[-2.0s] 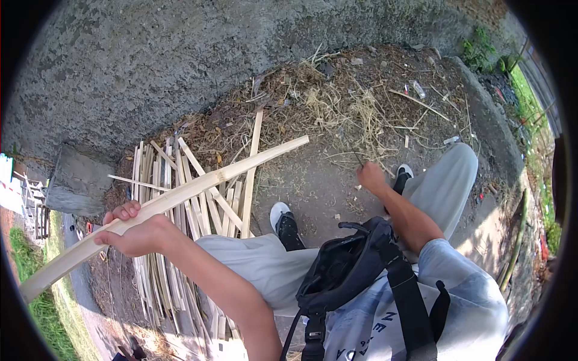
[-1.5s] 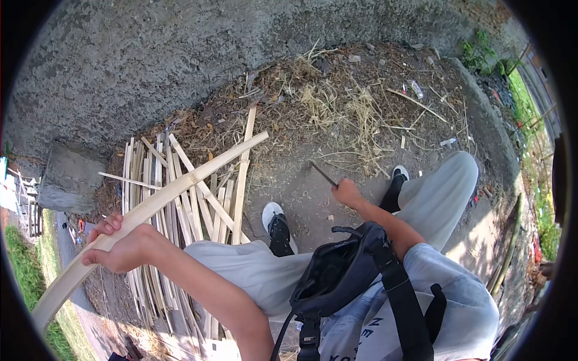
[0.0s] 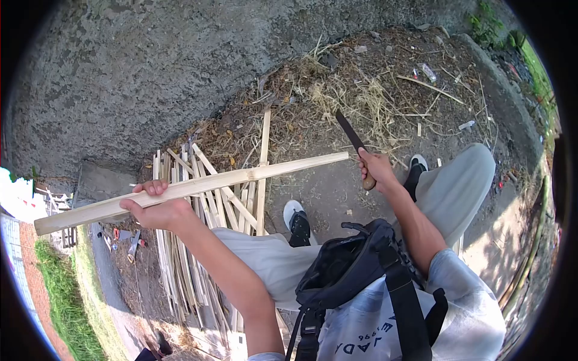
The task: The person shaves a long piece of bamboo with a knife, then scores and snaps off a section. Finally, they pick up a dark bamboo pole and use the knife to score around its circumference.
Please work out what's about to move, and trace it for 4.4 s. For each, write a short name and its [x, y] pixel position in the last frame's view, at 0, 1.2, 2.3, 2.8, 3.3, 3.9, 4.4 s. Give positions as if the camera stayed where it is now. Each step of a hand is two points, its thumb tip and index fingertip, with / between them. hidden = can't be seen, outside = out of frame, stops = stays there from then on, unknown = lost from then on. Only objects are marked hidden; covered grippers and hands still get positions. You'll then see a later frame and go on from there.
long split bamboo strip: [199, 185] [237, 174] [234, 192] [222, 202] [233, 199] [216, 210] [207, 210]
long knife with wooden handle: [355, 143] [392, 140] [428, 141] [396, 120] [378, 127] [373, 131] [368, 129]
left hand: [120, 206]/[139, 190] [120, 210]/[134, 195] [113, 239]/[122, 230] [110, 254]/[119, 241] [109, 251]/[119, 240] [109, 250]/[121, 238] [109, 245]/[121, 233]
right hand: [361, 150]/[361, 161] [369, 148]/[372, 152] [407, 147]/[410, 149] [380, 136]/[385, 137] [365, 148]/[372, 147] [373, 151]/[377, 152] [363, 159]/[370, 155]

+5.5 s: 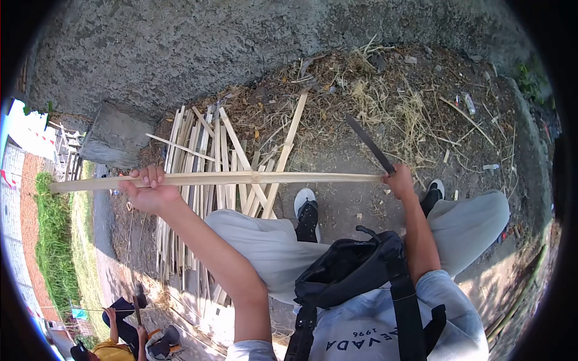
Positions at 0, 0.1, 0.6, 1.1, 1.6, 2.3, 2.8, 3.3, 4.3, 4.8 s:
long split bamboo strip: [217, 178] [216, 174] [225, 159] [242, 118] [353, 128] [489, 85] [443, 55] [387, 40] [282, 73] [291, 81]
long knife with wooden handle: [379, 155] [379, 152] [421, 137] [430, 150] [430, 130] [501, 81] [460, 66] [424, 67] [408, 120] [349, 133]
left hand: [118, 184]/[134, 175] [119, 180]/[136, 172] [131, 168]/[147, 157] [147, 164]/[160, 143] [234, 126]/[257, 109] [352, 119]/[355, 128] [378, 73]/[364, 74] [401, 37]/[399, 50] [269, 39]/[274, 47] [288, 55]/[279, 73]
right hand: [386, 179]/[391, 175] [387, 177]/[391, 174] [408, 160]/[413, 162] [412, 153]/[410, 158] [426, 134]/[416, 144] [486, 82]/[479, 86] [441, 78]/[447, 87] [416, 91]/[418, 98] [408, 132]/[411, 136] [360, 145]/[359, 144]

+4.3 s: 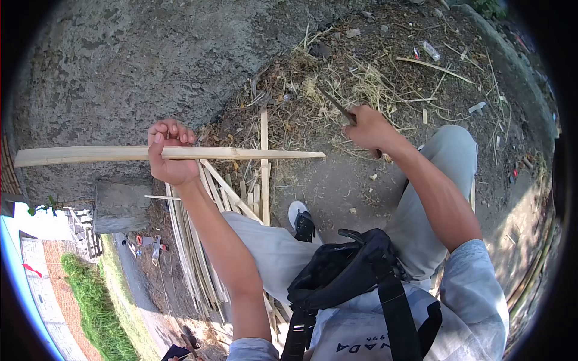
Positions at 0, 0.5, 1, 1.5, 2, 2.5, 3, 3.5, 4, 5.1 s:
long split bamboo strip: [181, 153] [185, 160] [197, 173] [207, 183] [216, 186] [215, 184] [218, 184] [219, 184] [224, 187] [230, 193]
long knife with wooden handle: [345, 113] [272, 164] [242, 167] [271, 172] [272, 175] [251, 179] [253, 180] [285, 172] [262, 173] [285, 181]
left hand: [156, 133]/[166, 134] [170, 144]/[176, 157] [179, 170]/[179, 176] [181, 189]/[177, 191] [178, 193]/[174, 197] [179, 187]/[176, 196] [186, 182]/[186, 197] [198, 173]/[198, 188] [205, 179]/[203, 196] [199, 198]/[195, 209]
right hand: [348, 127]/[355, 128] [284, 173]/[290, 169] [271, 180]/[277, 186] [276, 177]/[287, 189] [280, 184]/[292, 195] [275, 193]/[286, 205] [279, 197]/[293, 206] [295, 185]/[307, 196] [283, 192]/[298, 204] [298, 194]/[308, 204]

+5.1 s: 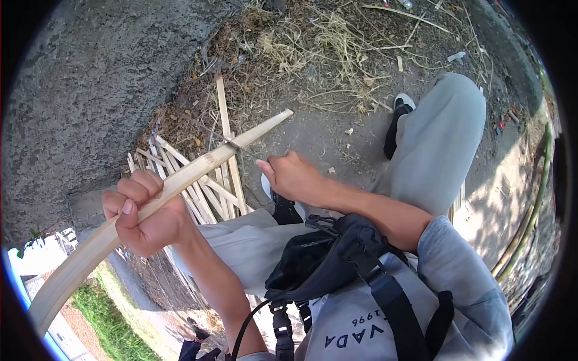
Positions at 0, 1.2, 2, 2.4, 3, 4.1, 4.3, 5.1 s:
long split bamboo strip: [170, 187] [167, 201] [168, 194] [167, 198] [165, 194] [159, 200] [172, 194] [174, 204]
long knife with wooden handle: [246, 152] [244, 155] [250, 158] [227, 166] [264, 148] [265, 142] [276, 163] [305, 140]
left hand: [130, 205]/[133, 218] [134, 227]/[136, 233] [126, 219]/[129, 227] [128, 223]/[131, 230] [124, 219]/[126, 226] [105, 240]/[109, 245] [115, 214]/[120, 223] [122, 228]/[124, 237]
right hand: [263, 165]/[279, 174] [261, 167]/[273, 171] [269, 172]/[279, 172] [260, 182]/[271, 183] [275, 167]/[286, 171] [282, 163]/[291, 162] [289, 166]/[297, 172] [310, 155]/[318, 166]

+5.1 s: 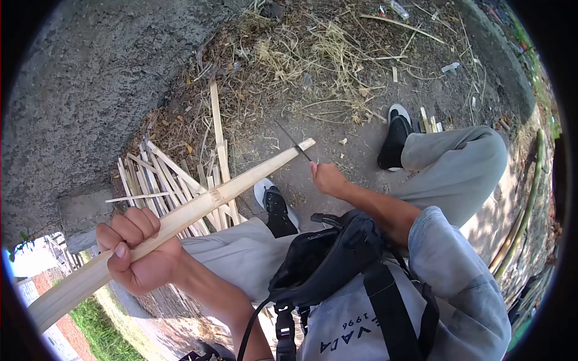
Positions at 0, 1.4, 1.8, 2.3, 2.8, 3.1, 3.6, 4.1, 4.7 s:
long split bamboo strip: [176, 221] [174, 217] [183, 202] [156, 202] [171, 214] [175, 209] [171, 207] [171, 212] [164, 208]
long knife with wooden handle: [301, 151] [302, 163] [275, 168] [301, 160] [332, 192] [332, 191] [333, 189] [330, 180] [328, 177]
left hand: [122, 248]/[123, 255] [115, 239]/[120, 247] [112, 225]/[117, 235] [99, 209]/[108, 221] [111, 230]/[116, 242] [105, 226]/[121, 239] [100, 216]/[115, 227] [107, 219]/[118, 234] [102, 221]/[107, 231]
right hand: [306, 166]/[313, 177] [315, 178]/[322, 187] [301, 178]/[309, 185] [305, 186]/[324, 194] [330, 263]/[344, 237] [331, 262]/[343, 232] [331, 257]/[340, 227] [330, 250]/[340, 225] [335, 252]/[341, 224]

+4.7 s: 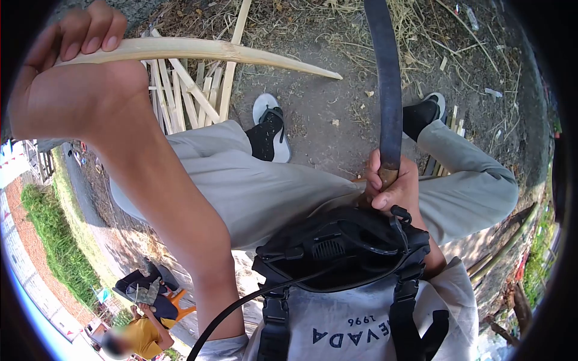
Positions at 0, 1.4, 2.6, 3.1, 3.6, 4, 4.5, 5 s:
long split bamboo strip: [149, 48] [128, 45] [134, 26] hidden hidden hidden hidden hidden
long knife with wooden handle: [390, 104] [368, 51] [297, 62] [316, 25] [323, 57] outside outside outside
right hand: [370, 201]/[377, 169] [360, 64]/[372, 93] [318, 69]/[316, 91] [342, 43]/[340, 72] [335, 76]/[340, 97] [316, 11]/[332, 56] outside/[338, 16] [320, 9]/[324, 35]

